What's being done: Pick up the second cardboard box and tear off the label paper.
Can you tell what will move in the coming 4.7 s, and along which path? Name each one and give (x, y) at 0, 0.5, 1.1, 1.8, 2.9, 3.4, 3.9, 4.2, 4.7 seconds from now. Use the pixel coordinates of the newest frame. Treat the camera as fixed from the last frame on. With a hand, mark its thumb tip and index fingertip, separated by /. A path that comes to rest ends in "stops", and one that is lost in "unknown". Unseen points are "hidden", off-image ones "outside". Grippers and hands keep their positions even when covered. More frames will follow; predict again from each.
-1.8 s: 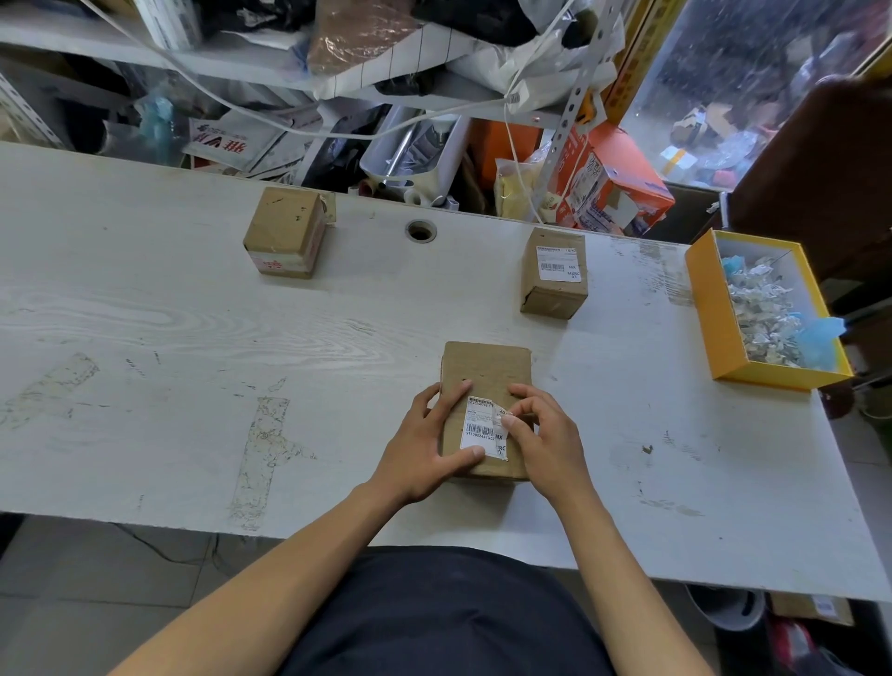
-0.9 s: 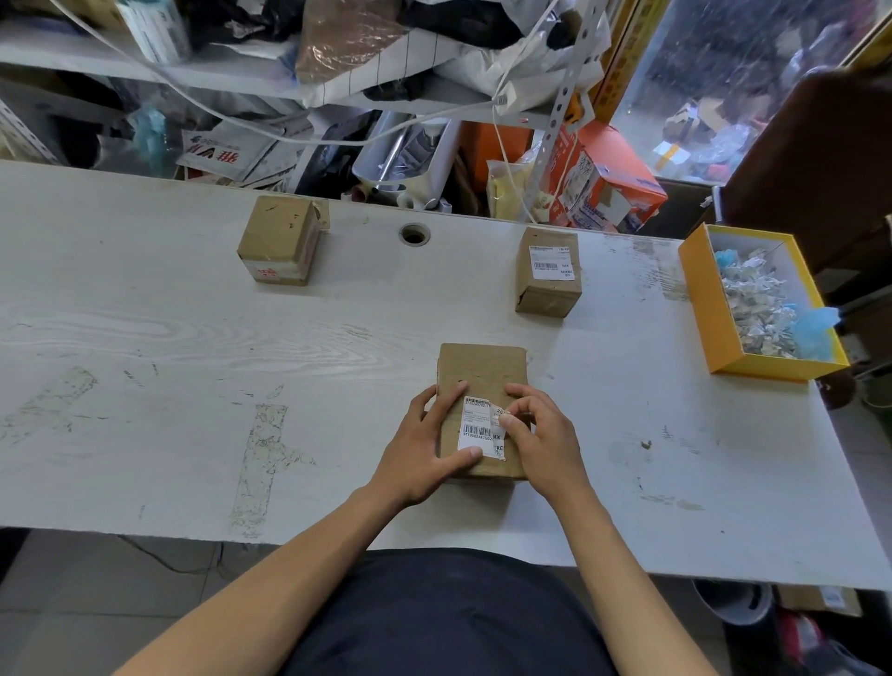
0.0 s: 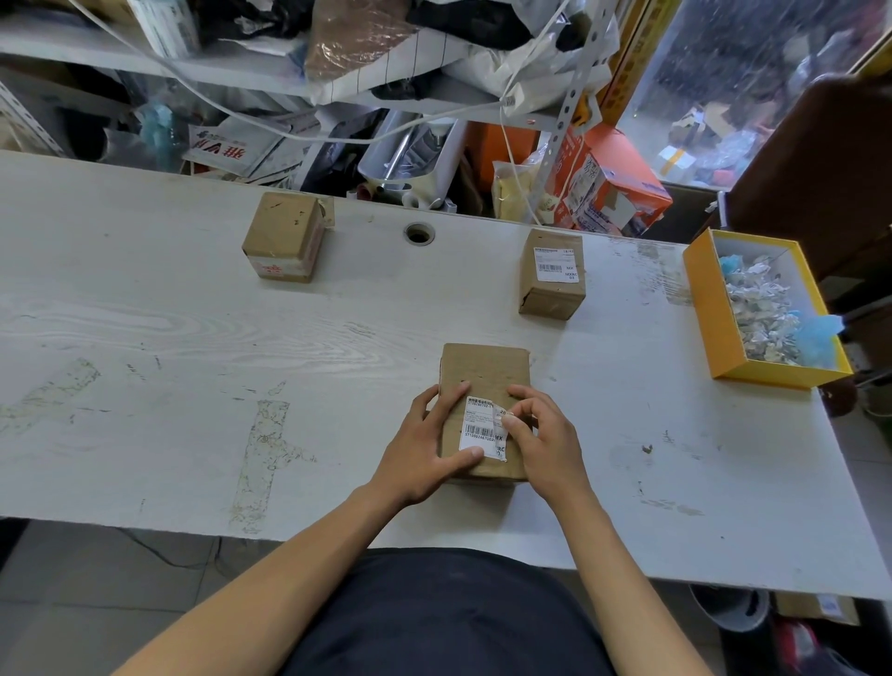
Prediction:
white barcode label paper: (484, 428) (483, 429) (483, 429) (484, 429) (485, 428) (486, 429) (500, 415) (502, 414) (504, 408)
right hand: (510, 417)/(510, 428) (509, 417)/(508, 427) (510, 417)/(509, 428) (508, 415)/(509, 428) (508, 417)/(510, 430) (509, 417)/(510, 429) (525, 407)/(522, 418) (526, 405)/(521, 416) (525, 401)/(520, 408)

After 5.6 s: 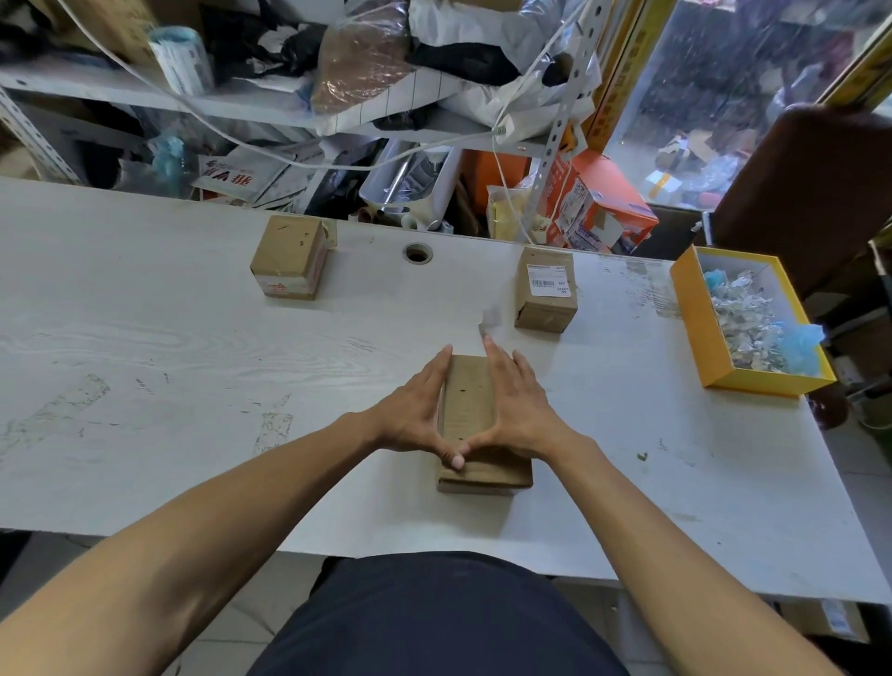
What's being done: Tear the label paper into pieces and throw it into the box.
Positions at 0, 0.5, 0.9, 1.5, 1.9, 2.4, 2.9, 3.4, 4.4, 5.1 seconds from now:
white barcode label paper: (489, 322) (496, 305) (499, 340) (496, 311) (522, 318) (532, 328) (528, 322) (520, 349) (521, 342) (527, 353)
left hand: (465, 460)/(445, 346) (475, 361)/(448, 360) (467, 467)/(455, 353) (476, 370)/(454, 359) (489, 437)/(468, 347) (495, 414)/(474, 353) (501, 414)/(480, 349) (500, 432)/(484, 365) (518, 408)/(491, 369) (527, 449)/(496, 377)
right hand: (453, 451)/(489, 336) (473, 351)/(496, 315) (456, 443)/(502, 345) (472, 362)/(497, 319) (476, 406)/(516, 333) (488, 406)/(528, 341) (495, 395)/(526, 337) (489, 426)/(521, 356) (505, 417)/(524, 348) (511, 464)/(529, 358)

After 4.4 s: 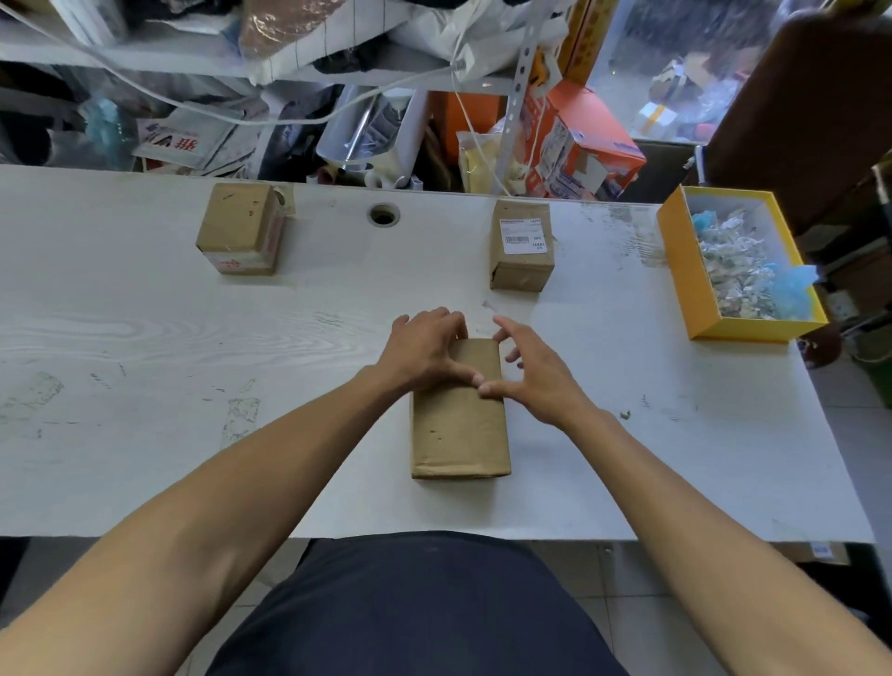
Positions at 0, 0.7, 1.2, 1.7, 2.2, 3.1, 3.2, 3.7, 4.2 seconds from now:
white barcode label paper: (489, 308) (496, 320) (515, 279) (488, 341) (471, 311) (475, 286) (472, 284) (484, 284) (457, 312)
left hand: (490, 379)/(461, 339) (499, 422)/(467, 346) (481, 382)/(469, 309) (455, 489)/(430, 349) (456, 469)/(441, 334) (458, 328)/(426, 330) (456, 320)/(424, 329) (393, 317)/(405, 327) (394, 316)/(393, 289)
right hand: (475, 390)/(494, 314) (483, 439)/(499, 324) (464, 389)/(505, 296) (445, 482)/(485, 349) (444, 459)/(473, 328) (460, 323)/(480, 294) (461, 314)/(480, 289) (464, 326)/(485, 291) (465, 332)/(475, 319)

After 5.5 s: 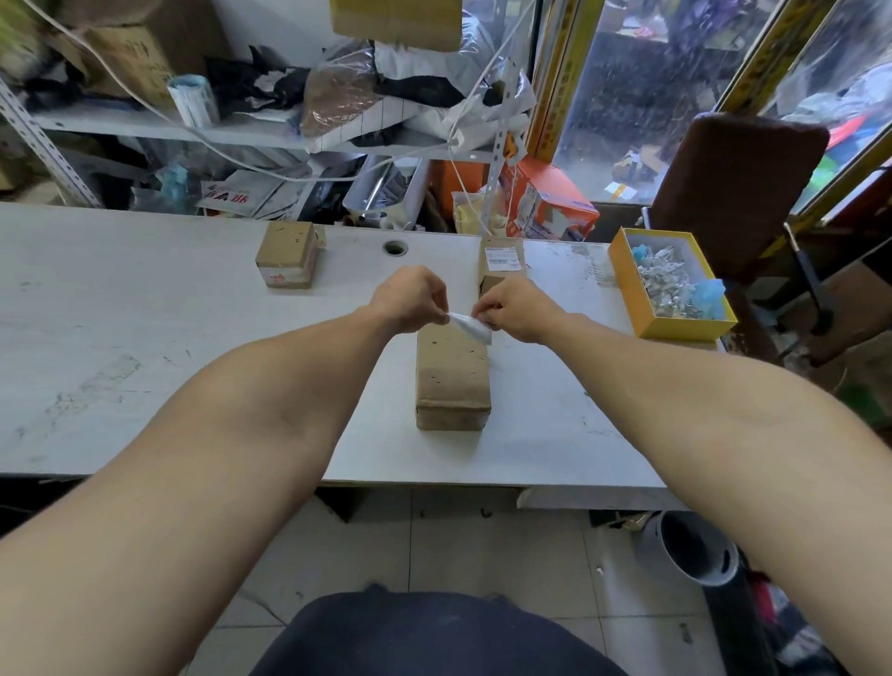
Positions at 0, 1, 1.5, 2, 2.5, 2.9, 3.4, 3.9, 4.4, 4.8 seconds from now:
white barcode label paper: (471, 326) (471, 353) (478, 346) (472, 351) (519, 342) (565, 324) (623, 284) (688, 262) (709, 271) hidden
left hand: (447, 319)/(444, 316) (456, 342)/(461, 341) (477, 354)/(470, 356) (464, 343)/(464, 346) (525, 336)/(510, 346) (567, 316)/(552, 321) (622, 278)/(613, 292) (680, 263)/(675, 268) (699, 271)/(692, 274) (694, 269)/(697, 265)
right hand: (484, 313)/(475, 316) (473, 354)/(477, 338) (483, 341)/(489, 346) (477, 359)/(481, 349) (533, 330)/(528, 341) (575, 332)/(580, 339) (635, 280)/(630, 295) (694, 265)/(681, 267) (727, 264)/(716, 259) (728, 261)/(707, 253)

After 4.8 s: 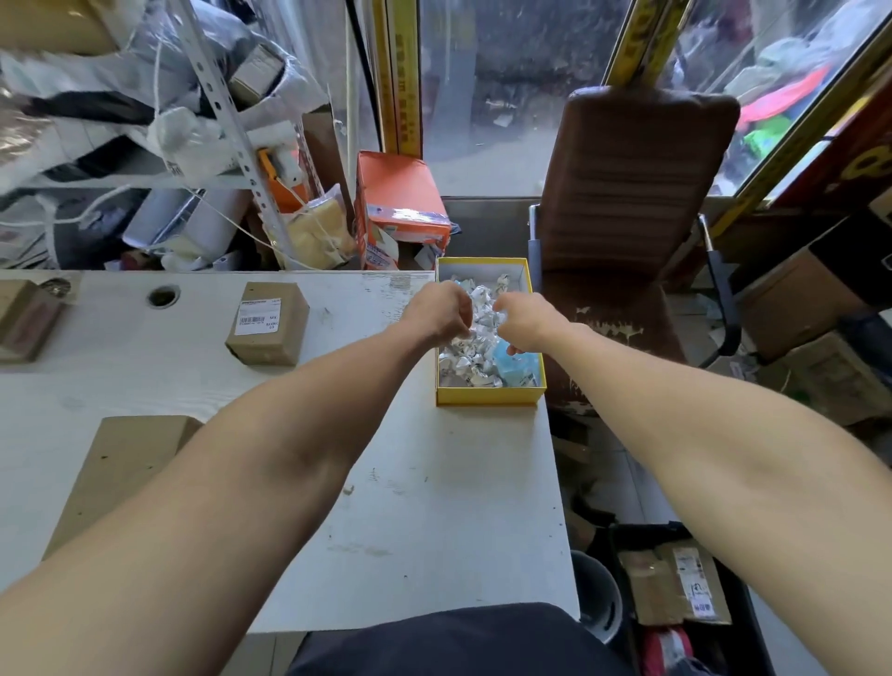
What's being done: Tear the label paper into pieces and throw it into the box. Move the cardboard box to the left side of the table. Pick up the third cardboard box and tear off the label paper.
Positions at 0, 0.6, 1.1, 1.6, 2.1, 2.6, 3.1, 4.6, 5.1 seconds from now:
large brown cardboard box: (118, 471) (118, 471) (118, 471) (118, 471) (97, 433) (38, 310) (73, 295) (80, 304) (80, 304)
small cardboard box with white label: (268, 323) (268, 323) (268, 323) (268, 323) (268, 323) (268, 323) (268, 323) (143, 389) (80, 513)
left hand: (465, 334)/(465, 330) (475, 321)/(471, 319) (408, 375)/(403, 305) (92, 545)/(94, 431) (61, 500)/(71, 401) (13, 364)/(5, 281) (42, 342)/(43, 274) (101, 433)/(86, 378) (4, 568)/(20, 500)
right hand: (510, 321)/(497, 304) (495, 317)/(490, 287) (426, 357)/(426, 316) (118, 525)/(165, 438) (100, 497)/(114, 399) (46, 357)/(50, 275) (68, 344)/(81, 271) (122, 431)/(140, 380) (37, 568)/(69, 507)

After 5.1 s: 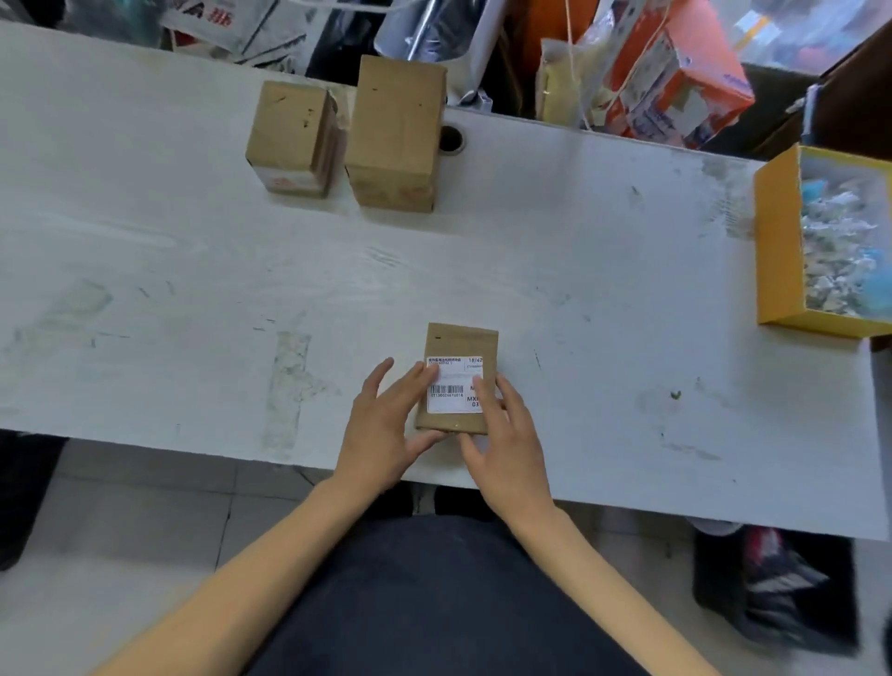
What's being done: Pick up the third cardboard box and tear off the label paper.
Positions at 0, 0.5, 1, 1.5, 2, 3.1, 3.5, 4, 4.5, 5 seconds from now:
small cardboard box with white label: (459, 379) (461, 382) (461, 384) (461, 383) (462, 383) (461, 384) (459, 378) (469, 343) stops
left hand: (448, 427)/(431, 361) (458, 433)/(451, 322) (458, 429)/(450, 326) (458, 430)/(450, 325) (457, 429)/(450, 324) (451, 437)/(451, 331) (445, 435)/(446, 325) (452, 397)/(456, 291) (455, 368)/(455, 296) (453, 367)/(452, 294)
right hand: (464, 429)/(477, 375) (486, 374)/(484, 353) (483, 375)/(476, 368) (487, 369)/(478, 373) (473, 381)/(473, 361) (470, 377)/(471, 375) (474, 367)/(471, 367) (480, 333)/(481, 332) stops

